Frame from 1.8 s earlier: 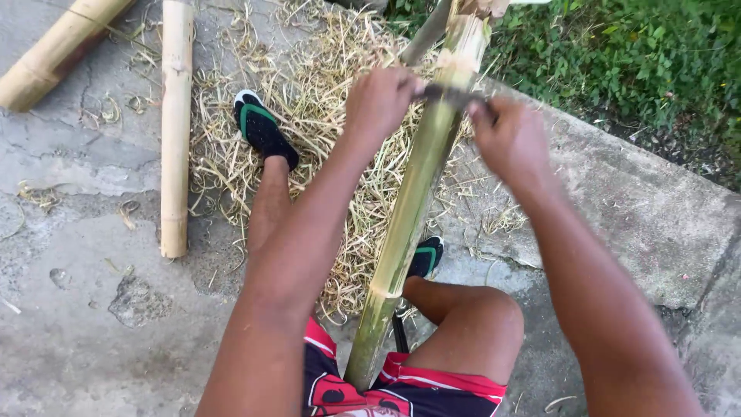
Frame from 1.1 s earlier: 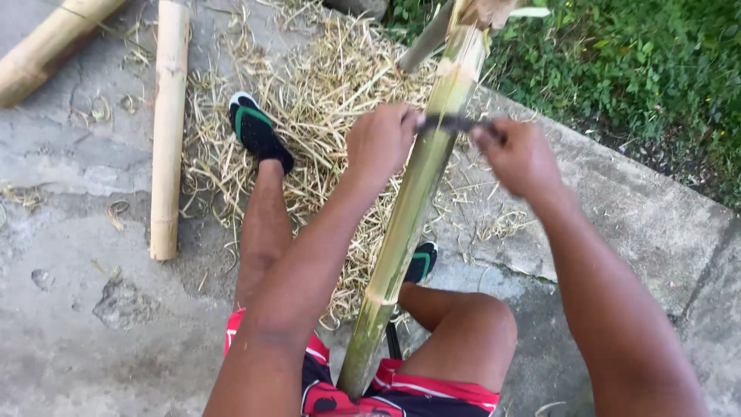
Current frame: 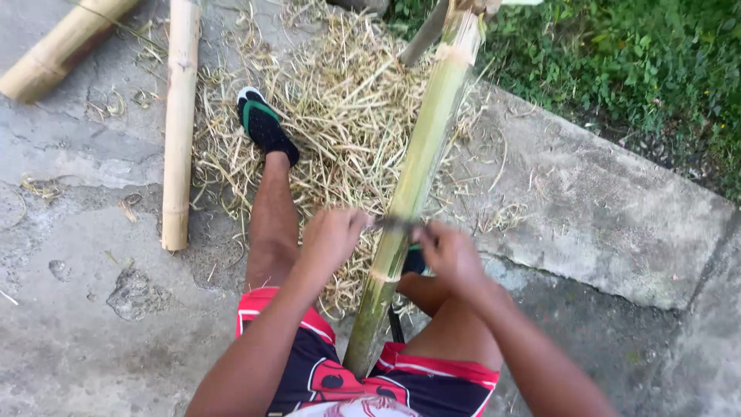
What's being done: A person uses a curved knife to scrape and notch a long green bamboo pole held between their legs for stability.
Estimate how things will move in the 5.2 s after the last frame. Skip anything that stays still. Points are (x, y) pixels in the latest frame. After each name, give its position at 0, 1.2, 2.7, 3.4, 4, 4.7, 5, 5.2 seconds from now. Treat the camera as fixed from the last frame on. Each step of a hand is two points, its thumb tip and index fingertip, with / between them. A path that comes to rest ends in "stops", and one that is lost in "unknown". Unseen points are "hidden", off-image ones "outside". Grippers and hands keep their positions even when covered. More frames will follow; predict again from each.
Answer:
curved knife with dark handle: (408, 226) (452, 163) (487, 52) (417, 228) (453, 124) (404, 270) (453, 124) (473, 78)
left hand: (369, 212)/(367, 221) (440, 137)/(421, 145) unknown
right hand: (421, 225)/(430, 233) (454, 161)/(448, 178) (488, 63)/(475, 81) (420, 232)/(419, 245) (458, 132)/(454, 151) (410, 273)/(412, 282) (460, 135)/(457, 153) (476, 93)/(470, 111)

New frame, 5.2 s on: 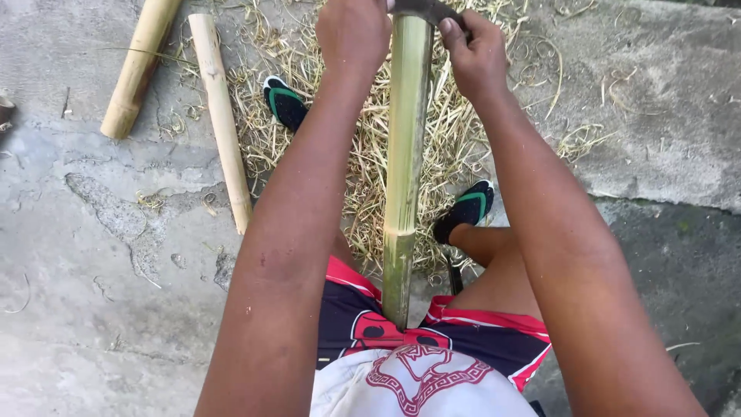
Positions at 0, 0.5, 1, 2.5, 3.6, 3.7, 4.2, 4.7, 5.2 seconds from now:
curved knife with dark handle: (433, 9) (421, 146) (416, 192) outside outside outside (420, 120) outside outside
left hand: outside (374, 142)/(373, 147) (367, 220)/(340, 192) outside outside outside (370, 113)/(361, 121) outside outside
right hand: (443, 26)/(450, 48) (429, 153)/(434, 169) (437, 213)/(435, 227) outside outside outside (434, 117)/(441, 139) outside outside/(443, 4)

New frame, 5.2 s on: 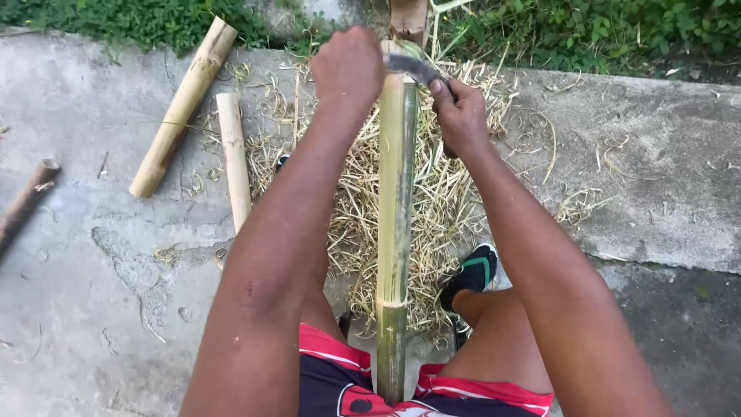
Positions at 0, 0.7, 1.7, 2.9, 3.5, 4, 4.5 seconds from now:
curved knife with dark handle: (421, 70) (419, 90) (413, 252) (413, 148) (405, 310) (405, 202) (400, 307)
left hand: (378, 45)/(371, 52) (370, 61)/(362, 73) (371, 254)/(365, 259) (367, 143)/(367, 151) (358, 313)/(358, 317) (359, 206)/(360, 211) (357, 312)/(358, 315)
right hand: (434, 80)/(434, 100) (432, 100)/(431, 123) (425, 260)/(430, 270) (425, 154)/(439, 170) (418, 313)/(428, 316) (420, 210)/(436, 222) (414, 313)/(432, 319)

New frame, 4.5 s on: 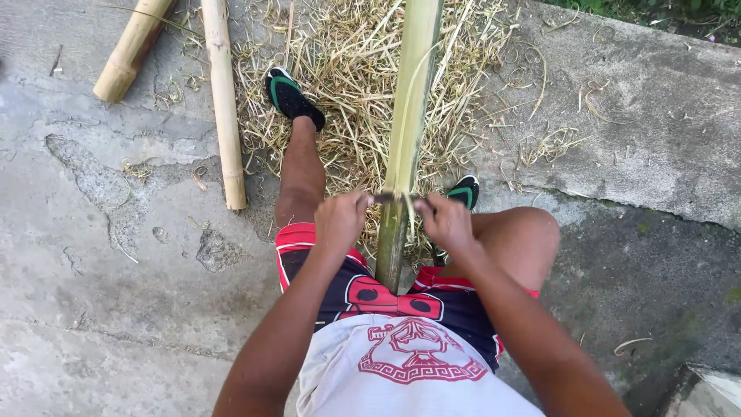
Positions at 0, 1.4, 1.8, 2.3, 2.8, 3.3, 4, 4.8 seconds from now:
curved knife with dark handle: (405, 198) (410, 246) (500, 136) (477, 116) (480, 118) (478, 113) (477, 120) outside
long green bamboo pole: (406, 127) (406, 127) (399, 132) (405, 136) (421, 130) (416, 126) (413, 138) (415, 116)
left hand: (366, 199)/(365, 204) (371, 244)/(366, 248) (421, 140)/(380, 118) (428, 153)/(415, 133) (442, 134)/(419, 120) (428, 153)/(420, 132) (425, 146)/(418, 132) outside
right hand: (417, 204)/(431, 214) (420, 239)/(428, 241) (498, 152)/(482, 164) (485, 136)/(467, 149) (488, 136)/(472, 147) (484, 139)/(469, 149) (490, 135)/(476, 144) outside

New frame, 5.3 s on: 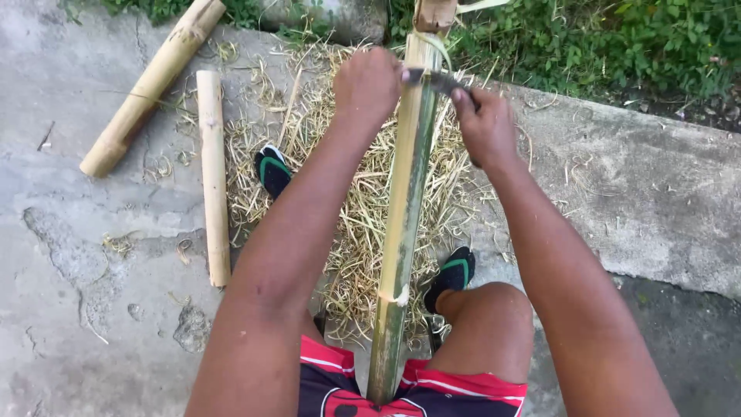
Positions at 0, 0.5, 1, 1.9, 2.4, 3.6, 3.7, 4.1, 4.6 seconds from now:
curved knife with dark handle: (445, 83) (437, 42) (430, 98) (435, 32) (431, 108) (395, 316) (405, 276) (431, 102) (409, 198)
left hand: (397, 61)/(388, 76) (389, 38)/(385, 41) (376, 94)/(372, 102) (388, 30)/(380, 32) (375, 107)/(370, 112) (351, 306)/(351, 310) (358, 275)/(354, 278) (388, 96)/(381, 100) (369, 194)/(362, 199)
right hand: (456, 91)/(459, 110) (452, 55)/(459, 81) (445, 97)/(454, 120) (451, 42)/(464, 68) (445, 111)/(453, 134) (409, 309)/(420, 314) (417, 281)/(425, 289) (442, 112)/(450, 133) (418, 204)/(430, 217)

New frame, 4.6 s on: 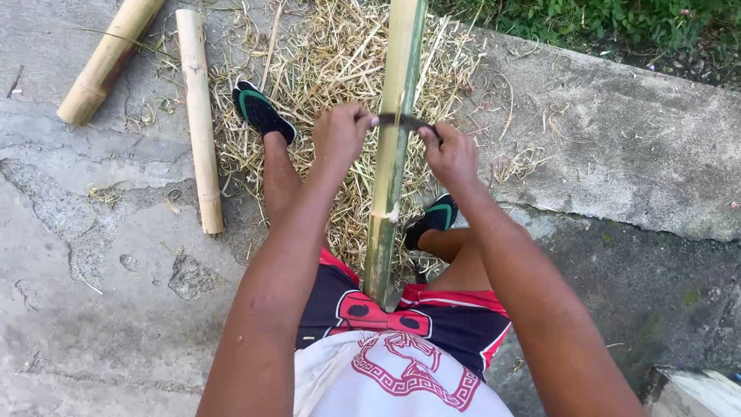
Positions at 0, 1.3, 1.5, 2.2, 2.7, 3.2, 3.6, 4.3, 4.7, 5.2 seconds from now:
curved knife with dark handle: (412, 123) (399, 226) (422, 136) outside outside (443, 3) outside (429, 17) (424, 66) (408, 161)
left hand: (375, 119)/(368, 126) (361, 225)/(360, 227) (386, 126)/(379, 135) outside outside outside outside outside/(385, 7) (390, 43)/(384, 55) (373, 153)/(371, 156)
right hand: (422, 128)/(431, 144) (413, 231)/(418, 236) (430, 145)/(431, 158) outside outside/(447, 4) (448, 21)/(444, 47) outside/(439, 22) (436, 25)/(433, 46) (433, 73)/(431, 92) (416, 162)/(417, 166)

